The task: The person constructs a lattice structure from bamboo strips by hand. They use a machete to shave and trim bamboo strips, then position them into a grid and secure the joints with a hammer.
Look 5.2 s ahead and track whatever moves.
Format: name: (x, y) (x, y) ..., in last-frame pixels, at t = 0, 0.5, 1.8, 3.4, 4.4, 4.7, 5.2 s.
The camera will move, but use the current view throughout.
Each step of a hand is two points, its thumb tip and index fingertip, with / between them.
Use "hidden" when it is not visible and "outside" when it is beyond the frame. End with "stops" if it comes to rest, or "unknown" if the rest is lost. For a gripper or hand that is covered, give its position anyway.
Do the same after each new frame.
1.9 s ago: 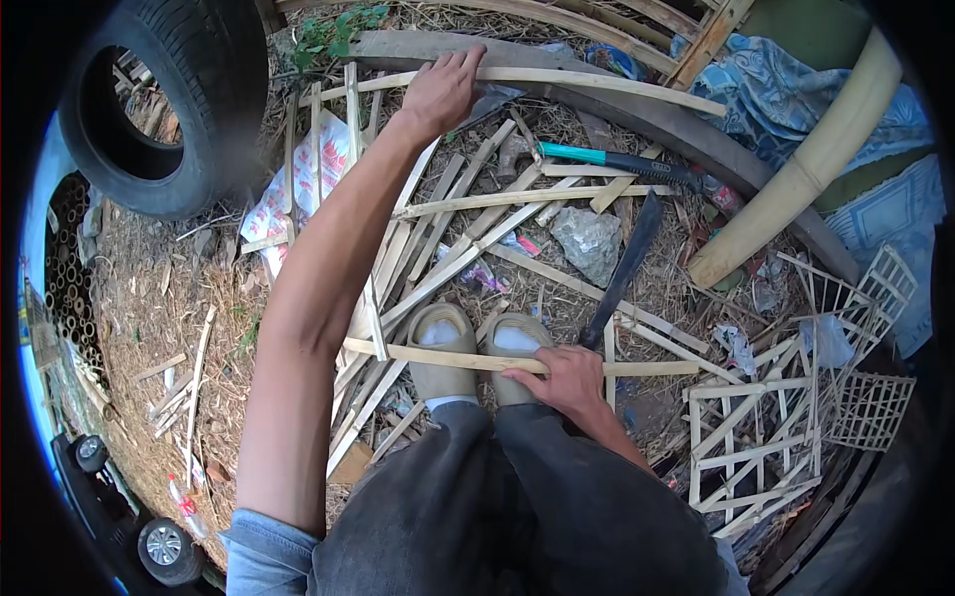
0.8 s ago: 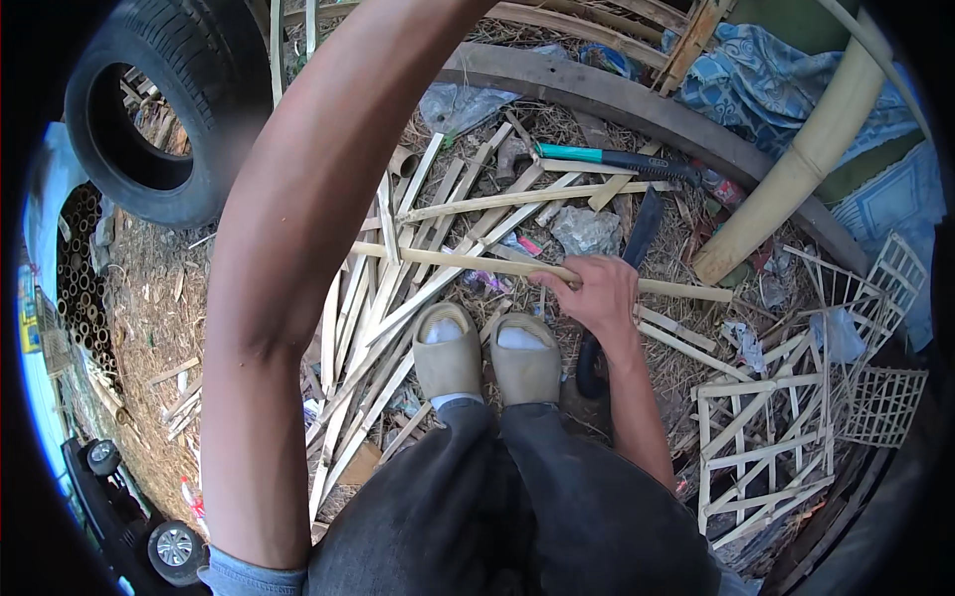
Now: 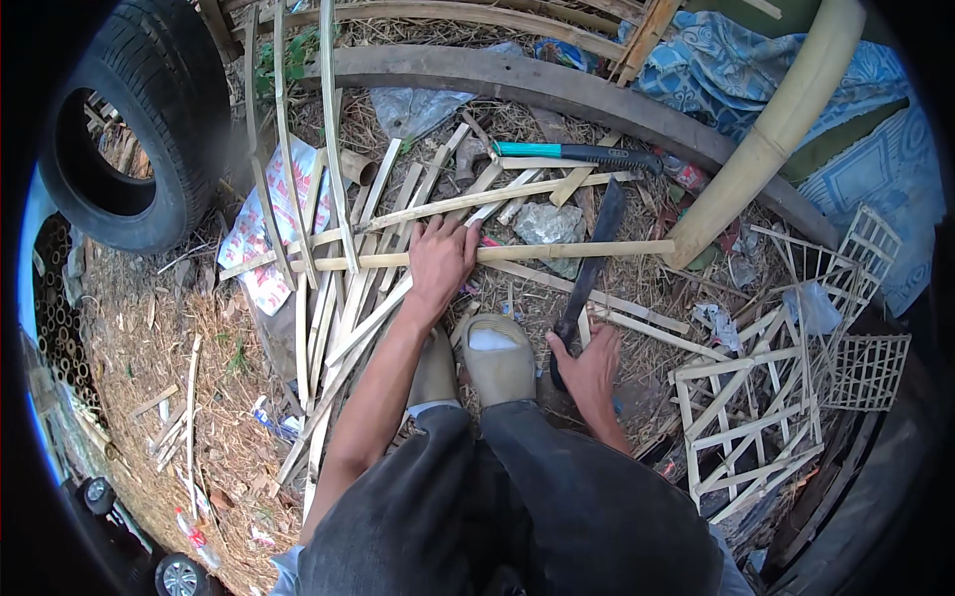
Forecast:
partly built bamboo lattice frame: (480, 255) (442, 274) (427, 247) (433, 244) (451, 242) (442, 241) (442, 245)
black machete: (588, 277) (590, 303) (549, 276) (531, 268) (538, 263) (554, 257) (567, 256)
left hand: (478, 229)/(464, 239) (516, 260)/(480, 267) (516, 213)/(500, 239) (526, 209)/(509, 237) (539, 206)/(523, 237) (527, 207)/(515, 238) (540, 222)/(512, 236)
right hand: (559, 338)/(593, 331) (572, 368)/(582, 365) (555, 350)/(567, 372) (558, 331)/(566, 348) (583, 281)/(569, 323) (610, 272)/(583, 315) (607, 280)/(584, 321)

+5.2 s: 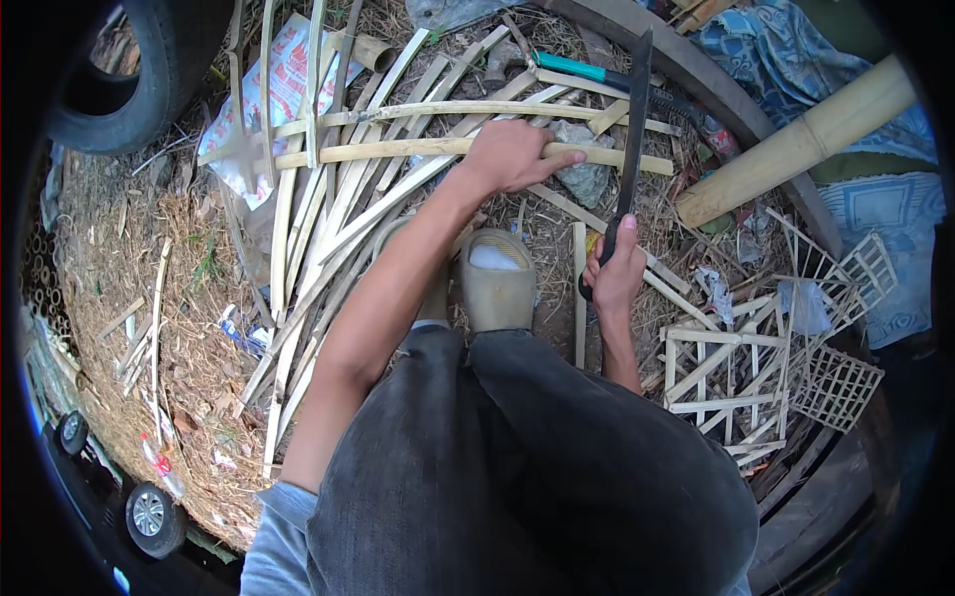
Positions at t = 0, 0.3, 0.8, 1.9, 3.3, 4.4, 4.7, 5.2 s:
partly built bamboo lattice frame: (455, 146) (448, 169) (435, 229) (426, 172) (437, 172) stops
black machete: (630, 171) (625, 166) (659, 133) (664, 124) (590, 163) (597, 166) (595, 159) (597, 156)
left hand: (570, 140)/(533, 149) (570, 178)/(541, 168) (552, 223)/(532, 212) (554, 166)/(529, 160) (542, 155)/(522, 152) (551, 155)/(531, 152) stops
right hand: (632, 215)/(599, 254) (627, 217)/(595, 252) (645, 209)/(609, 240) (656, 185)/(622, 219) (607, 196)/(591, 247) (620, 190)/(582, 233) (622, 181)/(577, 222) (616, 180)/(588, 224)

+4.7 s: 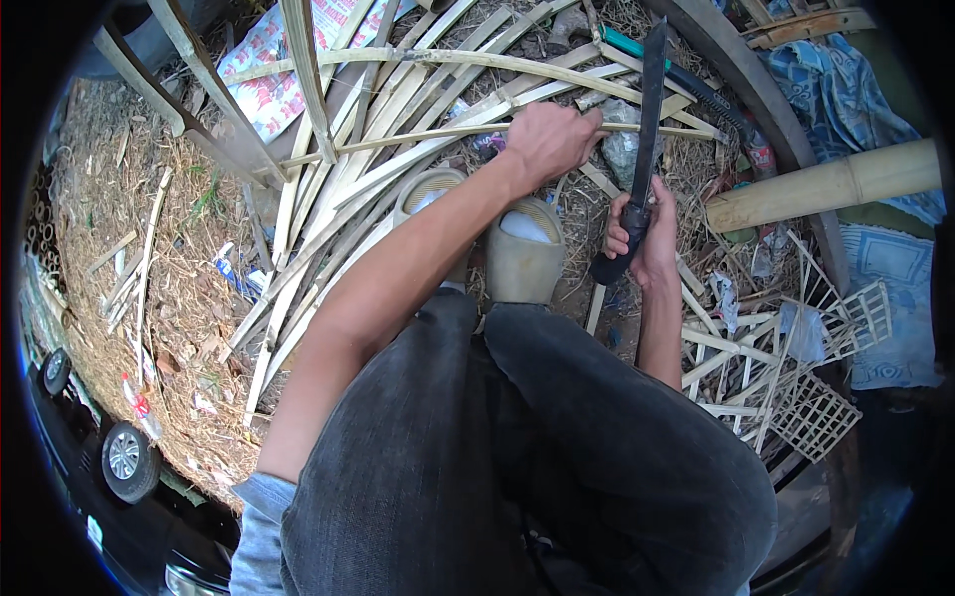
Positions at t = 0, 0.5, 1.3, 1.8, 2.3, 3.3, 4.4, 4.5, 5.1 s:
black machete: (646, 149) (648, 145) (642, 154) (647, 134) (645, 153) (667, 160) (767, 214) (634, 174) (642, 178)
right hand: (668, 177)/(615, 207) (663, 174)/(625, 211) (655, 176)/(619, 221) (662, 156)/(629, 206) (664, 181)/(629, 230) (687, 206)/(649, 248) (715, 259)/(661, 277) (655, 230)/(622, 270) (665, 227)/(629, 263)

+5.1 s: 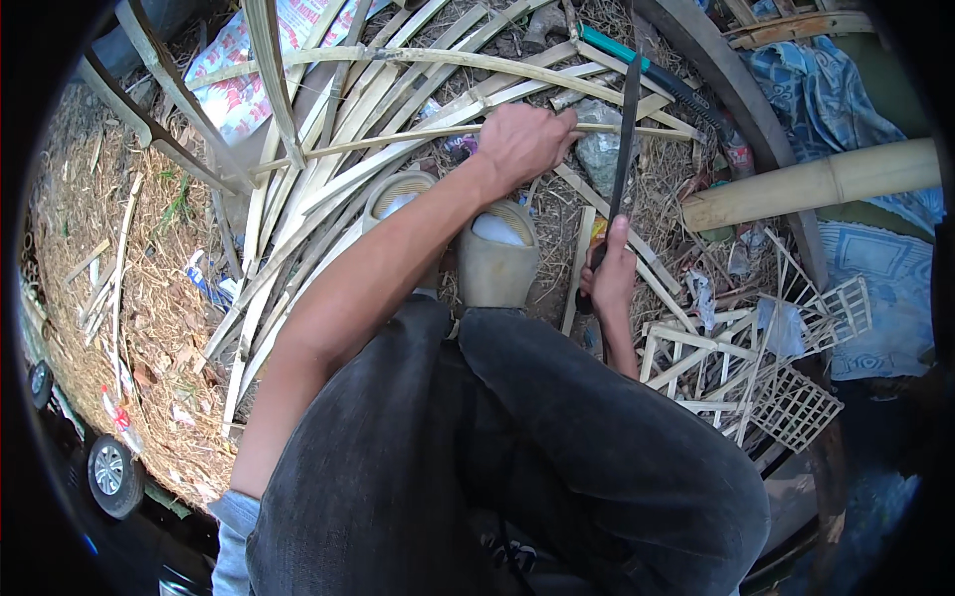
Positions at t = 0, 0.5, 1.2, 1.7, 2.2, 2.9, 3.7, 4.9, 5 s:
claw hammer with teal and black handle: (645, 66) (645, 66) (645, 66) (653, 60) (692, 68) (742, 215) (736, 258) (832, 301) (685, 221)
right hand: (642, 228)/(605, 264) (634, 219)/(600, 264) (617, 223)/(588, 265) (662, 88)/(685, 78) (700, 116)/(730, 130) (691, 265)/(677, 271) (674, 275)/(669, 285) (737, 283)/(721, 283) (673, 268)/(671, 276)

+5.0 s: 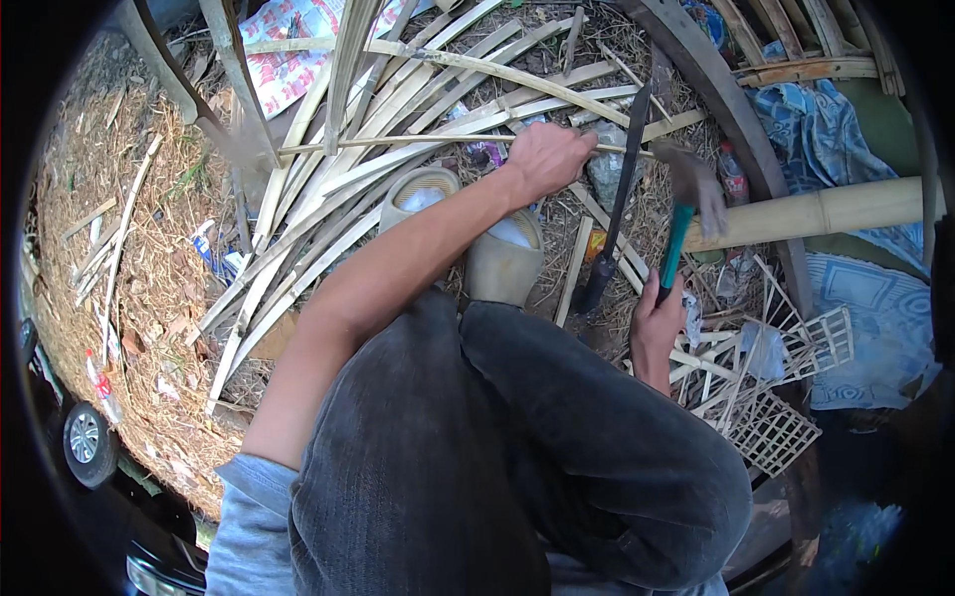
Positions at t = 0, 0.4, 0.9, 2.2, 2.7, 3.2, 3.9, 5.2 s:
claw hammer with teal and black handle: (679, 235) (735, 318) (643, 237) (737, 293) (632, 240) (674, 242) (678, 161) (678, 161)
right hand: (664, 279)/(661, 287) (680, 291)/(671, 300) (641, 278)/(641, 284) (673, 287)/(650, 295) (623, 279)/(613, 296) (646, 281)/(629, 293) (587, 266)/(624, 265) (604, 246)/(600, 264)

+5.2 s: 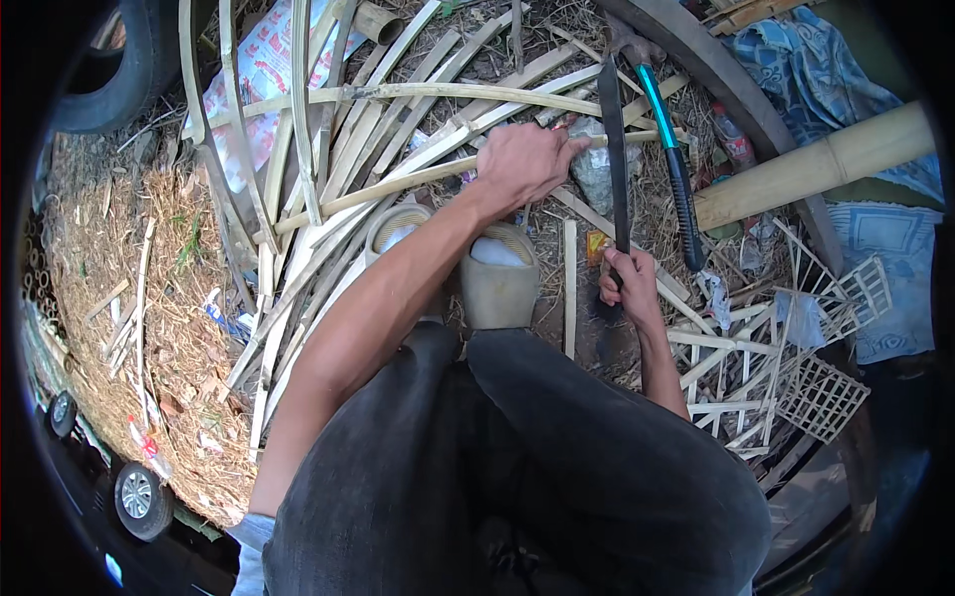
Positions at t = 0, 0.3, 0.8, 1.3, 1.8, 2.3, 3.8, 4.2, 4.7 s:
partly built bamboo lattice frame: (454, 167) (452, 168) (451, 169) (452, 186) (450, 190) (450, 188) (447, 144) stops
black machete: (619, 186) (623, 187) (619, 198) (631, 229) (609, 221) (616, 206) (724, 192) (667, 168) (598, 169)
left hand: (586, 146)/(558, 148) (587, 141)/(562, 147) (583, 150)/(554, 145) (582, 179)/(547, 176) (581, 177)/(546, 184) (571, 193)/(540, 182) (544, 157)/(528, 153) stops
right hand: (610, 248)/(609, 267) (614, 248)/(613, 267) (614, 251)/(604, 272) (633, 277)/(624, 303) (609, 281)/(602, 300) (626, 288)/(599, 301) (656, 286)/(617, 289) (638, 261)/(604, 283) (610, 243)/(582, 276)

